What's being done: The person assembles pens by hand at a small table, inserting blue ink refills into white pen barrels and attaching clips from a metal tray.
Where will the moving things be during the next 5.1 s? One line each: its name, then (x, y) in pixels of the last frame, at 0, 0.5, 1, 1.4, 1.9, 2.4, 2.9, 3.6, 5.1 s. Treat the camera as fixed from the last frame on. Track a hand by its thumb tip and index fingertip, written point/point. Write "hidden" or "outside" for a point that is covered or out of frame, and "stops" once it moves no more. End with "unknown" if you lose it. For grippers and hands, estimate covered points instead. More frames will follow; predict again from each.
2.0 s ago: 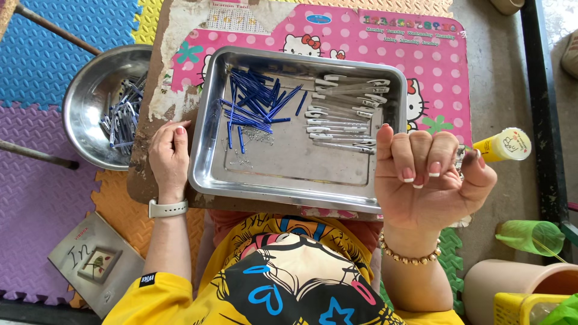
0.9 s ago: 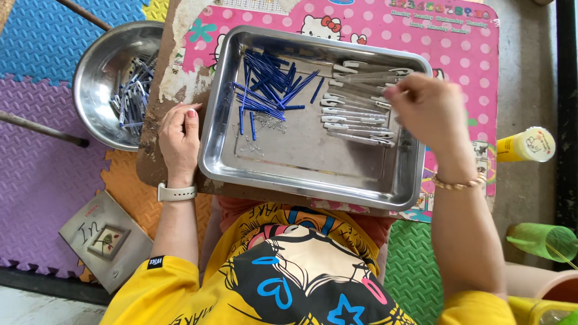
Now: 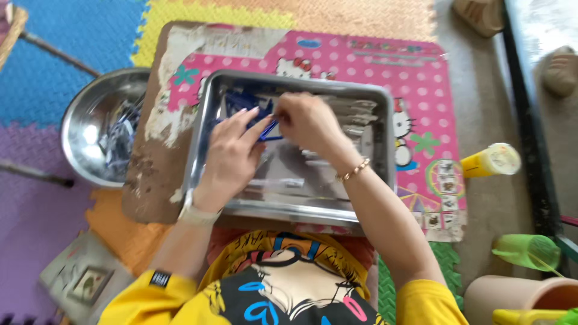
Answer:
white pen barrel with clip: (278, 183) (276, 187) (232, 133) (228, 139) (232, 139) (233, 139) (234, 143) (234, 144) (231, 148)
left hand: (268, 142)/(270, 118) (276, 183)/(272, 183) (233, 142)/(235, 140) (225, 142)/(230, 138) (227, 143)/(231, 140) (226, 143)/(230, 140) (228, 147)/(233, 145) (229, 147)/(235, 146) (243, 160)/(241, 160)
right hand: (281, 123)/(280, 115) (300, 116)/(301, 111) (270, 146)/(271, 141) (260, 162)/(263, 152) (258, 146)/(253, 138) (264, 145)/(255, 136) (257, 153)/(260, 147) (263, 132)/(262, 125) (243, 170)/(245, 160)

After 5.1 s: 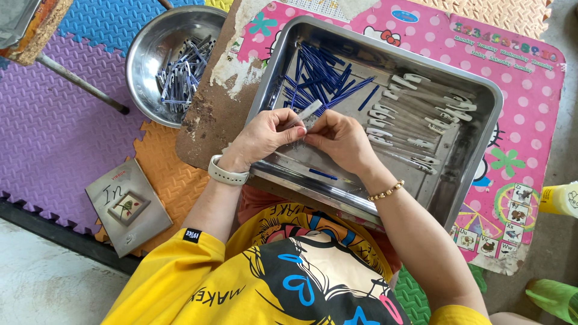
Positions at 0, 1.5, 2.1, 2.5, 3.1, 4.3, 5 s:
white pen barrel with clip: (303, 115) (296, 98) (307, 110) (315, 113) (301, 113) (304, 109) (311, 114)
short blue pen tube: (322, 173) (322, 173) (322, 173) (322, 173) (322, 173) (331, 115) (346, 94)
blue ink refill: hidden hidden (380, 85) (357, 93) hidden hidden hidden
left hand: (308, 130)/(305, 129) (293, 109)/(307, 110) (304, 119)/(313, 122) (308, 122)/(316, 132) (297, 123)/(304, 126) (301, 120)/(310, 124) (304, 123)/(312, 126)
right hand: (304, 140)/(309, 131) (326, 117)/(326, 93) (409, 76)/(426, 64) (396, 80)/(409, 68) (333, 141)/(332, 131) (332, 128)/(332, 107) (346, 95)/(362, 80)

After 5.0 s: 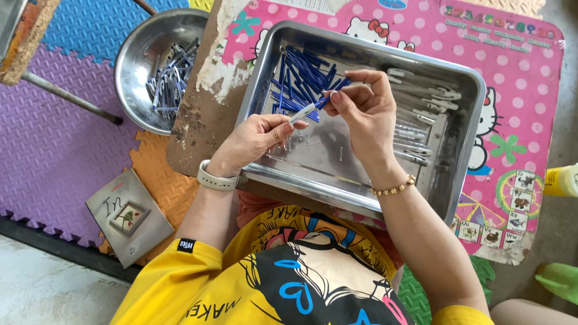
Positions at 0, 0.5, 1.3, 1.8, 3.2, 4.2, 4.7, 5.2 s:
short blue pen tube: (332, 93) (327, 97) (322, 104) (319, 103) hidden hidden hidden hidden
left hand: (293, 125)/(303, 127) (295, 126)/(304, 128) (293, 129)/(305, 117) (290, 127)/(302, 115) (290, 132)/(308, 122) (237, 115)/(253, 117) (138, 71)/(128, 50) (308, 142)/(303, 138)
right hand: (334, 93)/(350, 76) (331, 94)/(340, 89) (330, 100)/(330, 100) (325, 100)/(324, 98) (324, 103)/(323, 103) (420, 76)/(425, 70) (385, 157)/(389, 146) (389, 160)/(392, 147)

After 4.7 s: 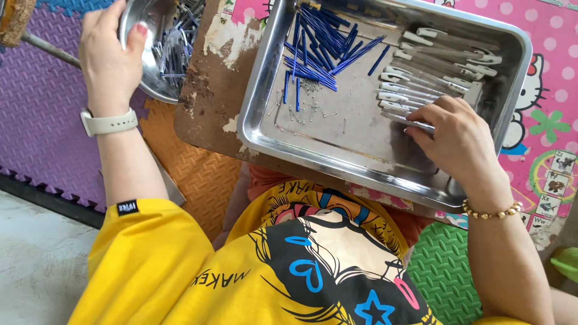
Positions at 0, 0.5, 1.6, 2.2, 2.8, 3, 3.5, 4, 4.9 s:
white pen barrel with clip: (408, 123) (408, 122) (346, 92) (313, 66) (304, 59) (307, 63) (311, 66) (321, 79) (327, 83)
blue ink refill: hidden hidden hidden hidden hidden hidden hidden (387, 39) (401, 36)
left hand: (138, 27)/(126, 2) (325, 111)/(319, 107) (321, 79)/(335, 50) (299, 83)/(315, 75) (295, 80)/(315, 71) (296, 84)/(315, 76) (299, 86)/(317, 80) (310, 99)/(324, 88) (311, 102)/(328, 92)
right hand: (410, 130)/(414, 117) (414, 133)/(418, 119) (328, 73)/(336, 67) (328, 114)/(330, 103) (335, 70)/(338, 72) (340, 66)/(341, 63) (342, 72)/(344, 76) (406, 23)/(411, 21) (423, 21)/(424, 21)

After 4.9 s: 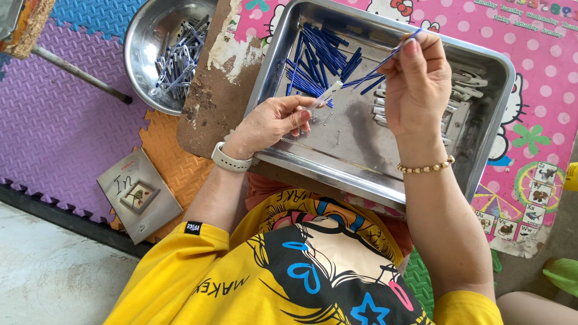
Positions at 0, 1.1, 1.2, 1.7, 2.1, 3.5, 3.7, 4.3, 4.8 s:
white pen barrel with clip: (323, 97) (321, 102) (321, 102) (320, 97) (285, 85) (314, 99) (311, 97) (308, 94) (314, 101)
blue ink refill: (390, 57) (335, 73) (333, 74) hidden hidden hidden hidden hidden hidden
left hand: (309, 115)/(324, 106) (307, 115)/(323, 106) (307, 115)/(323, 106) (306, 113)/(324, 105) (283, 102)/(305, 92) (304, 115)/(326, 110) (301, 114)/(324, 106) (300, 111)/(322, 103) (305, 117)/(326, 110)
right hand: (409, 45)/(410, 45) (337, 77)/(340, 80) (333, 78)/(337, 79) (345, 70)/(338, 62) (316, 98)/(319, 99) (336, 78)/(337, 78) (359, 61)/(353, 52) (349, 93)/(355, 83) (356, 76)/(356, 72)

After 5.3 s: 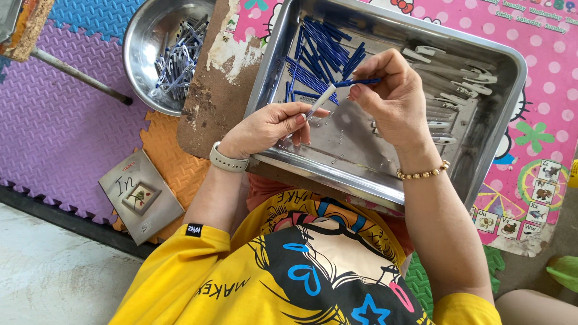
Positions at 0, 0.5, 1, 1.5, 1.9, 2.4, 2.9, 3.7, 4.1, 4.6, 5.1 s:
short blue pen tube: (358, 82) (356, 79) (343, 85) (347, 89) (346, 87) (363, 83) (358, 74) (342, 83) (341, 77) hidden hidden
right hand: (350, 88)/(362, 74) (352, 86)/(348, 72) (352, 83)/(343, 81) (359, 84)/(349, 84) (361, 82)/(350, 83) (356, 85)/(364, 76) (357, 77)/(358, 62) (341, 84)/(345, 78) (348, 71)/(344, 68) (344, 75)/(341, 75) (341, 78)/(342, 81)

